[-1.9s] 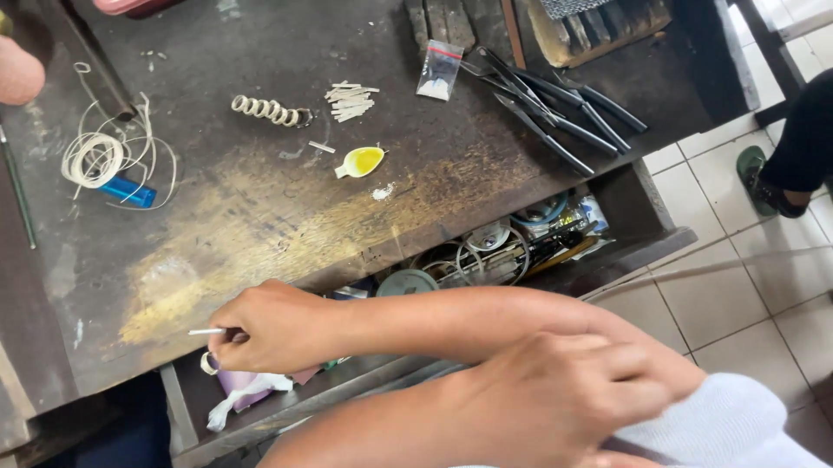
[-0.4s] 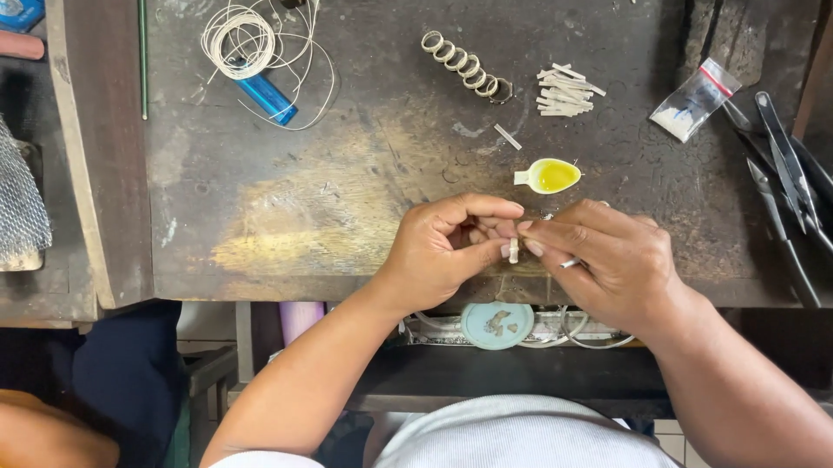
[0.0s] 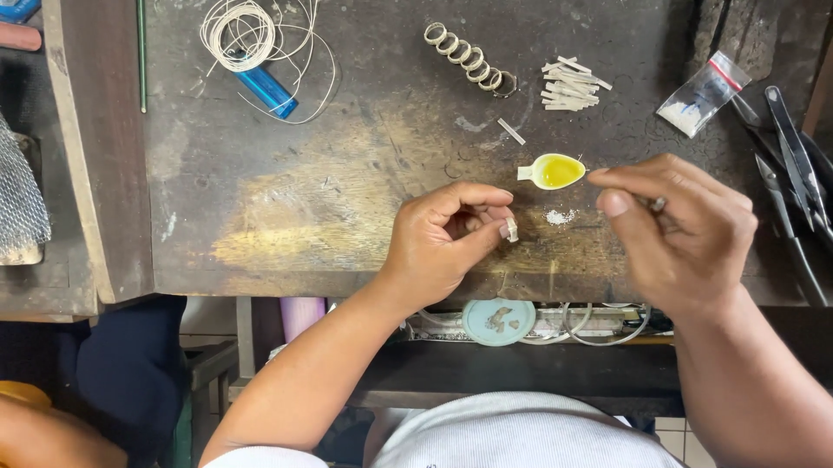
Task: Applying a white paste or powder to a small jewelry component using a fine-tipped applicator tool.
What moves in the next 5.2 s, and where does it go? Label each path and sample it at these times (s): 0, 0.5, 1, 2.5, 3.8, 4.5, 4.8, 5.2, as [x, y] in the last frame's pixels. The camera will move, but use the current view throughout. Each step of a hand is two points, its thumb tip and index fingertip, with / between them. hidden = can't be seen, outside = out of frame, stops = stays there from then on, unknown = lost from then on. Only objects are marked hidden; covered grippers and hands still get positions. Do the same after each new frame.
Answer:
small silver ring: [510, 230] [508, 225] [504, 218] [512, 239] [517, 245] [517, 237] [526, 218] [524, 214]
thin brown brush with silver end: [631, 192] [684, 167] [656, 149] [635, 197] [597, 227] [645, 204] [653, 196] [635, 199]
left hand: [508, 226]/[509, 201] [506, 222]/[511, 210] [497, 211]/[506, 202] [506, 231]/[518, 222] [510, 233]/[521, 231] [506, 228]/[524, 222] [524, 226]/[520, 220] [524, 224]/[521, 215]
right hand: [609, 189]/[596, 179] [713, 150]/[650, 157] [639, 143]/[638, 145] [630, 193]/[630, 215] [584, 223]/[588, 258] [623, 216]/[626, 197] [641, 199]/[630, 189] [619, 201]/[627, 194]

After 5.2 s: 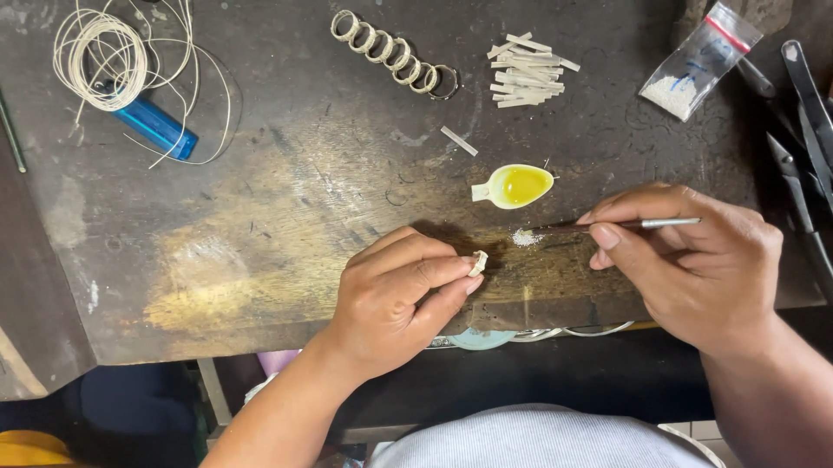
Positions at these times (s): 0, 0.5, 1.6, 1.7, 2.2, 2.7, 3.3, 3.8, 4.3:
small silver ring: [478, 263] [479, 260] [485, 270] [484, 279] [484, 291] [483, 293] [484, 296] [490, 279] [492, 281]
thin brown brush with silver end: [614, 225] [613, 223] [604, 238] [592, 249] [574, 254] [575, 260] [580, 260] [592, 253] [591, 254]
left hand: [479, 272]/[473, 267] [479, 271]/[474, 263] [474, 271]/[479, 268] [472, 273]/[481, 269] [471, 276]/[486, 277] [473, 278]/[488, 278] [474, 279]/[490, 279] [486, 290]/[486, 286] [488, 290]/[489, 288]
right hand: [595, 228]/[605, 219] [596, 225]/[604, 215] [611, 239]/[607, 240] [602, 247]/[594, 250] [574, 255]/[565, 248] [574, 269]/[568, 258] [583, 269]/[573, 247] [596, 254]/[593, 245] [589, 258]/[584, 244]

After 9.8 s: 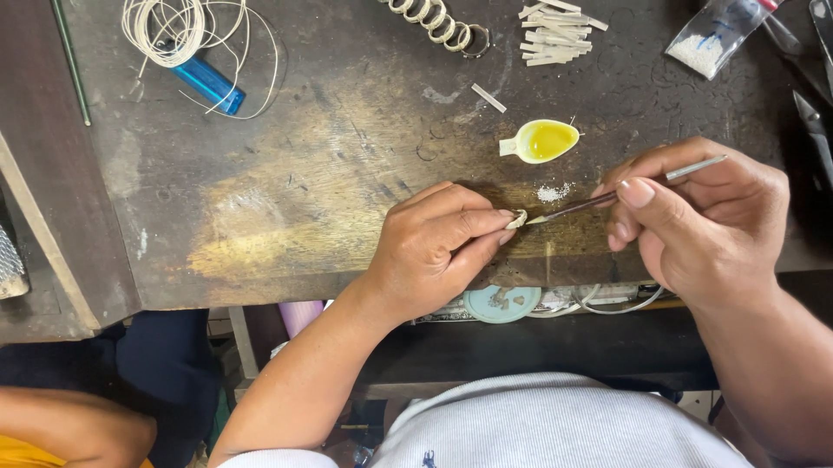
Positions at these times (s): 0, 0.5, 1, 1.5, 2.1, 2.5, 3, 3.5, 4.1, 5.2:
thin brown brush with silver end: [626, 190] [617, 194] [617, 195] [615, 195] [614, 198] [634, 191] [628, 253] [607, 258] [693, 211] [614, 201]
right hand: [622, 186]/[628, 198] [614, 193]/[614, 185] [615, 194]/[613, 185] [610, 195]/[611, 186] [608, 197]/[610, 188] [632, 191]/[633, 182] [629, 255]/[627, 252] [615, 289]/[596, 301] [687, 229]/[687, 212] [614, 198]/[614, 198]

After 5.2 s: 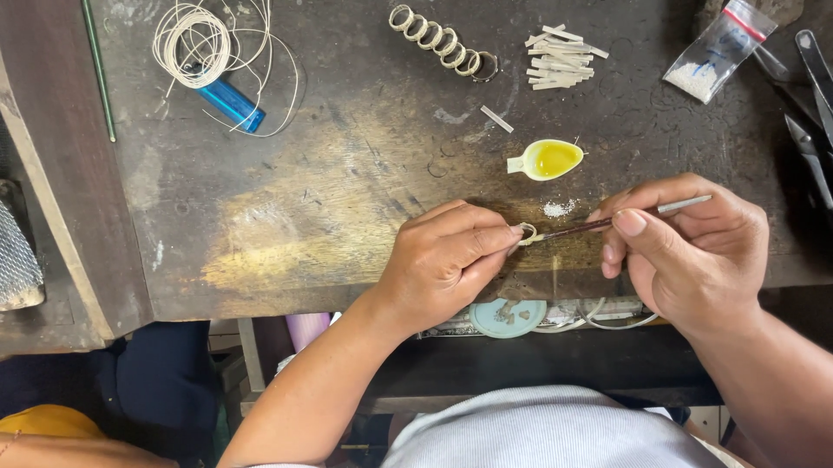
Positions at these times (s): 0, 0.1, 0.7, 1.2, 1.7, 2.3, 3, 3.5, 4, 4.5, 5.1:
small silver ring: [525, 234] [525, 234] [526, 235] [520, 248] [519, 250] [518, 243] [520, 239] [519, 238] [521, 237] [516, 223] [517, 225]
thin brown brush with silver end: [620, 218] [620, 219] [623, 219] [618, 228] [614, 231] [743, 174] [619, 243] [615, 248] [617, 231] [633, 236] [624, 238]
right hand: [620, 216]/[619, 216] [620, 217]/[619, 215] [622, 218]/[621, 212] [622, 225]/[620, 222] [615, 230]/[614, 227] [737, 192]/[712, 161] [580, 304]/[603, 247] [569, 311]/[599, 251] [565, 301]/[596, 235] [585, 305]/[613, 239] [576, 305]/[603, 240]

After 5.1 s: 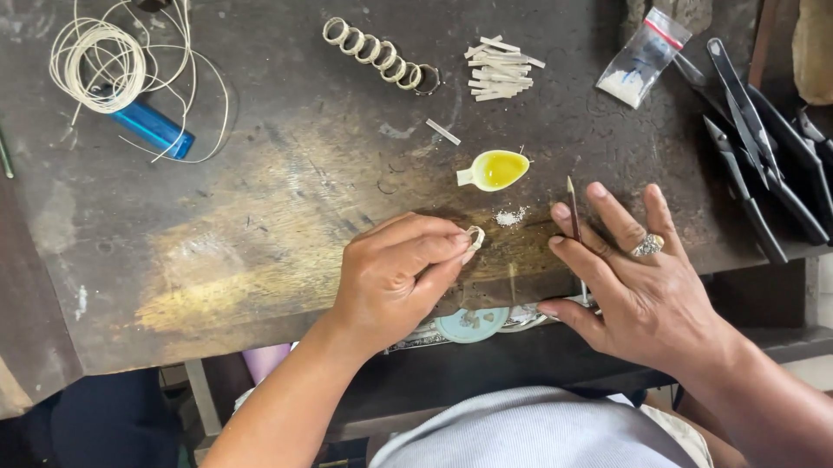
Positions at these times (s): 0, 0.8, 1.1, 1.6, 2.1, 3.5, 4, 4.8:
thin brown brush with silver end: [577, 241] [572, 193] [591, 183] [609, 154] [600, 148] [569, 199] [595, 180] [604, 154]
left hand: [469, 250]/[466, 252] [473, 256]/[471, 256] [476, 254]/[475, 253] [476, 241]/[477, 241] stops
right hand: [538, 310]/[557, 244] [551, 224]/[547, 201] [569, 211]/[563, 186] [596, 156]/[597, 147] [587, 137]/[590, 142] [568, 193]/[558, 197] [593, 174]/[585, 176] [592, 143]/[595, 147]

